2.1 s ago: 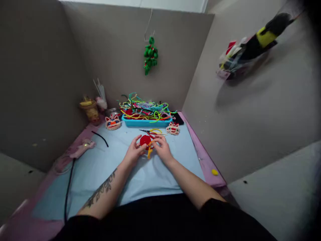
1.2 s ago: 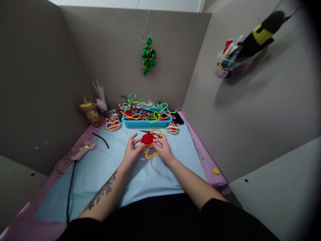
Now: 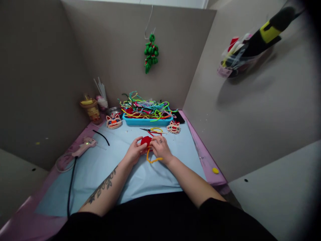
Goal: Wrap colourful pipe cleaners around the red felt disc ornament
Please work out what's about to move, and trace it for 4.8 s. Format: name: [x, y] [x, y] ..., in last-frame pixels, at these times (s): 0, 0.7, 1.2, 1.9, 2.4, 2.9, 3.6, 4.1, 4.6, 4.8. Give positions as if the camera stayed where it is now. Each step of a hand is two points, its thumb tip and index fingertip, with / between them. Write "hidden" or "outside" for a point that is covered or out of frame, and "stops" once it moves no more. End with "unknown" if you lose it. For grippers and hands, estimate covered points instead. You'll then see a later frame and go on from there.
orange pipe cleaner: [151, 161] [151, 160] [150, 154] [152, 160] [147, 156] [150, 160] [161, 158] [160, 141] [163, 137] [163, 136]

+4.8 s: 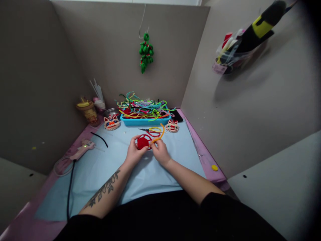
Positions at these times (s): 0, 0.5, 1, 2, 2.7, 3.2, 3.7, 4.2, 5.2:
red disc ornament: [143, 142] [141, 141] [142, 142] [144, 142] [148, 140] [146, 133] [143, 123] [145, 129] [146, 128]
orange pipe cleaner: [161, 136] [155, 134] [153, 133] [155, 133] [155, 138] [151, 136] [147, 125] [151, 127] [148, 131]
left hand: [149, 147]/[141, 137] [147, 144]/[139, 137] [148, 146]/[140, 138] [149, 148]/[141, 137] [140, 139]/[135, 134] [144, 140]/[142, 138] [142, 126]/[141, 128] [140, 127]/[143, 130] [143, 131]/[143, 133]
right hand: [152, 142]/[150, 143] [149, 144]/[149, 145] [149, 146]/[148, 147] [151, 142]/[152, 142] [153, 138]/[155, 141] [152, 132]/[153, 136] [148, 122]/[149, 127] [149, 129]/[151, 133] [151, 127]/[152, 132]

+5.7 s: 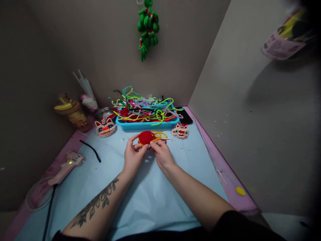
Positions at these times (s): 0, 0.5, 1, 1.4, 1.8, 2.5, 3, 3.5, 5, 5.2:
red disc ornament: [146, 138] [140, 138] [139, 138] [139, 137] [142, 138] [144, 140] [138, 138] [140, 139] [143, 138] [144, 139]
orange pipe cleaner: [152, 143] [151, 140] [152, 139] [152, 140] [153, 141] [150, 147] [139, 146] [145, 157] [148, 146] [151, 153]
left hand: [149, 144]/[140, 136] [143, 141]/[134, 135] [143, 141]/[135, 135] [142, 140]/[134, 135] [144, 142]/[137, 135] [144, 144]/[140, 137] [139, 140]/[133, 137] [142, 142]/[135, 138] [144, 142]/[137, 137] [145, 143]/[138, 137]
right hand: [151, 142]/[152, 145] [156, 140]/[160, 132] [163, 137]/[158, 136] [160, 141]/[157, 140] [158, 139]/[157, 139] [151, 146]/[149, 146] [147, 153]/[140, 151] [144, 155]/[138, 154] [154, 143]/[151, 143] [153, 144]/[150, 144]

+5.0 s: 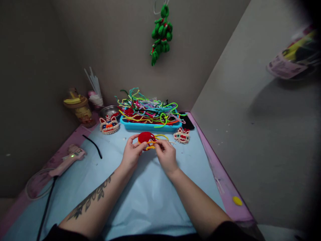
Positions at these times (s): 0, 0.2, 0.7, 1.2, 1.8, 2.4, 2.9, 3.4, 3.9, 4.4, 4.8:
orange pipe cleaner: [151, 147] [153, 154] [152, 154] [155, 153] [150, 145] [148, 144] [150, 142] [156, 137] [156, 135] stops
left hand: [147, 142]/[140, 136] [149, 143]/[141, 137] [149, 143]/[141, 137] [151, 144]/[142, 137] [148, 143]/[139, 136] [147, 142]/[138, 136] [148, 145]/[140, 137] [151, 145]/[143, 138] [149, 144]/[143, 138] [151, 145]/[144, 138] [153, 148]/[143, 136]
right hand: [157, 144]/[154, 144] [156, 146]/[152, 145] [155, 145]/[152, 143] [154, 145]/[151, 145] [150, 148]/[149, 147] [146, 152]/[148, 144] [146, 150]/[147, 151] [160, 138]/[158, 140] [153, 145]/[153, 146] [155, 144]/[154, 148] [157, 142]/[155, 145]

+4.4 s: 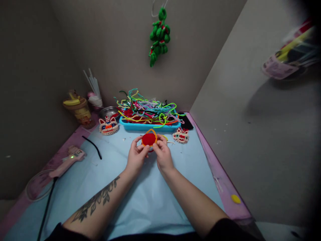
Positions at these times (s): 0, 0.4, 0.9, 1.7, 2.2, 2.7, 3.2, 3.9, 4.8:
orange pipe cleaner: [155, 137] [157, 136] [154, 136] [160, 135] [152, 139] [156, 141] [151, 145] [150, 145] [154, 142]
left hand: [151, 145]/[144, 138] [153, 148]/[143, 136] [148, 144]/[139, 137] [145, 144]/[134, 135] [147, 144]/[133, 134] [151, 147]/[137, 134] [150, 148]/[140, 135] [151, 146]/[139, 135] [150, 145]/[135, 134]
right hand: [154, 144]/[153, 148] [156, 142]/[155, 145] [156, 141]/[154, 143] [158, 140]/[159, 143] [152, 144]/[152, 146] [154, 143]/[153, 145] [154, 146]/[152, 145] [154, 146]/[151, 146] [154, 142]/[153, 148]

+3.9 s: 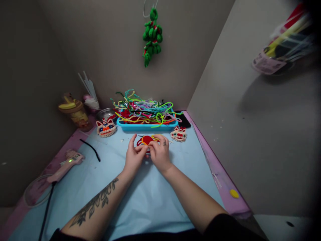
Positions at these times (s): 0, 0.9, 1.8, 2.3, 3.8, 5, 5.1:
orange pipe cleaner: [147, 145] [151, 142] [153, 141] [151, 139] [152, 142] stops
left hand: [148, 146]/[136, 136] [147, 145]/[133, 135] [147, 145]/[136, 135] [143, 142]/[137, 134] stops
right hand: [151, 146]/[148, 146] [151, 142]/[151, 148] [151, 142]/[151, 149] [157, 140]/[157, 137] [158, 142]/[156, 138] [155, 141]/[158, 141] [155, 141]/[158, 141]

